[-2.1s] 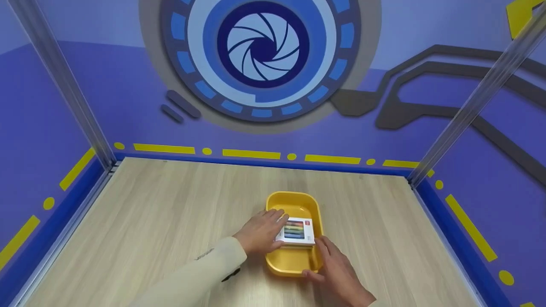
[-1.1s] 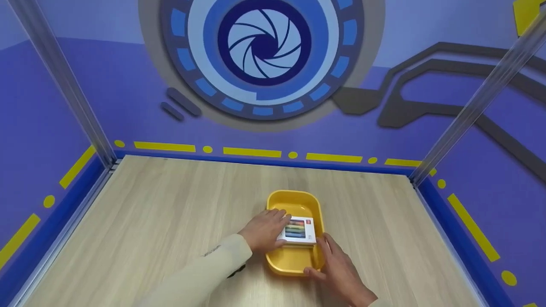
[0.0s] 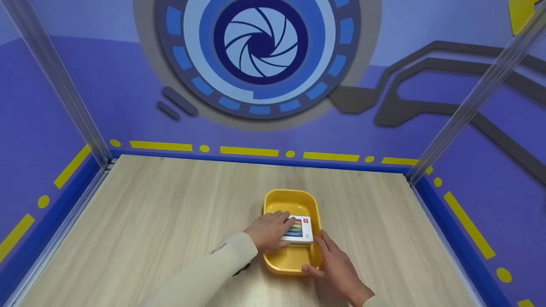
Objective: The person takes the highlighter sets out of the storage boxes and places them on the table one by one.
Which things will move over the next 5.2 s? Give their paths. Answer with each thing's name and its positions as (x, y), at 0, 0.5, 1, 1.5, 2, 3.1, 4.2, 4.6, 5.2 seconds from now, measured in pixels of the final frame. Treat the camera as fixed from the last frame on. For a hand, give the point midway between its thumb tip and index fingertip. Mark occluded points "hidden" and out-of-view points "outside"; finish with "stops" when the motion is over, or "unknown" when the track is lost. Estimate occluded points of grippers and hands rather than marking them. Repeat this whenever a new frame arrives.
white highlighter box: (292, 229) (292, 228) (292, 228) (292, 229) (292, 229) (289, 228) (284, 224) (281, 223) (277, 223)
left hand: (296, 234) (297, 234) (297, 234) (298, 235) (298, 235) (295, 235) (290, 231) (288, 230) (284, 230)

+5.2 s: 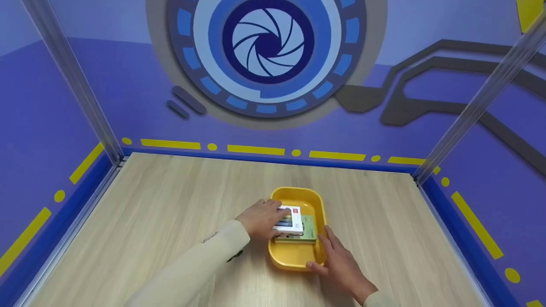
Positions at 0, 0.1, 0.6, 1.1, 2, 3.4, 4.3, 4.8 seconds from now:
white highlighter box: (282, 219) (281, 219) (277, 218) (274, 219) (264, 219) (253, 218) (247, 220) (245, 224)
left hand: (289, 226) (288, 226) (284, 225) (281, 225) (271, 223) (257, 221) (252, 222) (251, 225)

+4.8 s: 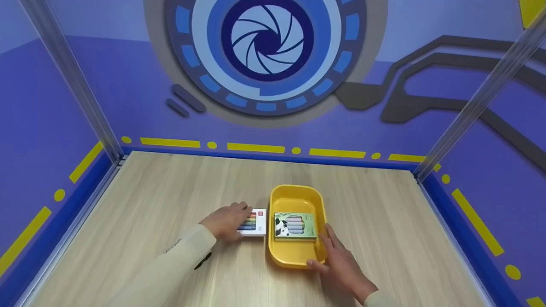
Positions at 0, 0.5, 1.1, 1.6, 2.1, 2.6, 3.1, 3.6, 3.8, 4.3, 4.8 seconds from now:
left hand: (251, 223) (251, 227) (249, 229) (248, 232) (249, 232) (250, 229) (252, 229) (254, 227) (256, 227) (261, 226) (271, 225)

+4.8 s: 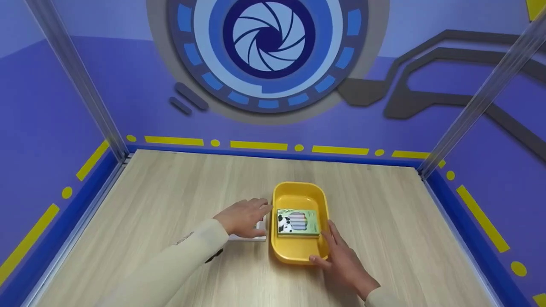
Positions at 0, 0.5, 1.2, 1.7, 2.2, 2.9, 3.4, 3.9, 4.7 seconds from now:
left hand: (274, 222) (279, 223) (286, 226) (289, 226) (293, 226) (298, 225) stops

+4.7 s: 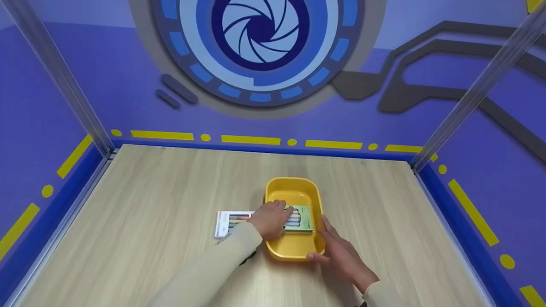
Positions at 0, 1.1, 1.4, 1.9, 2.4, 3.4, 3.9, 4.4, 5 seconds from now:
green panda highlighter box: (291, 218) (290, 213) (290, 211) (282, 208) (275, 206) (263, 200) (259, 198) (254, 196) (246, 191)
left hand: (292, 222) (290, 218) (290, 216) (281, 213) (277, 212) (264, 205) (260, 203) (255, 199) (247, 195)

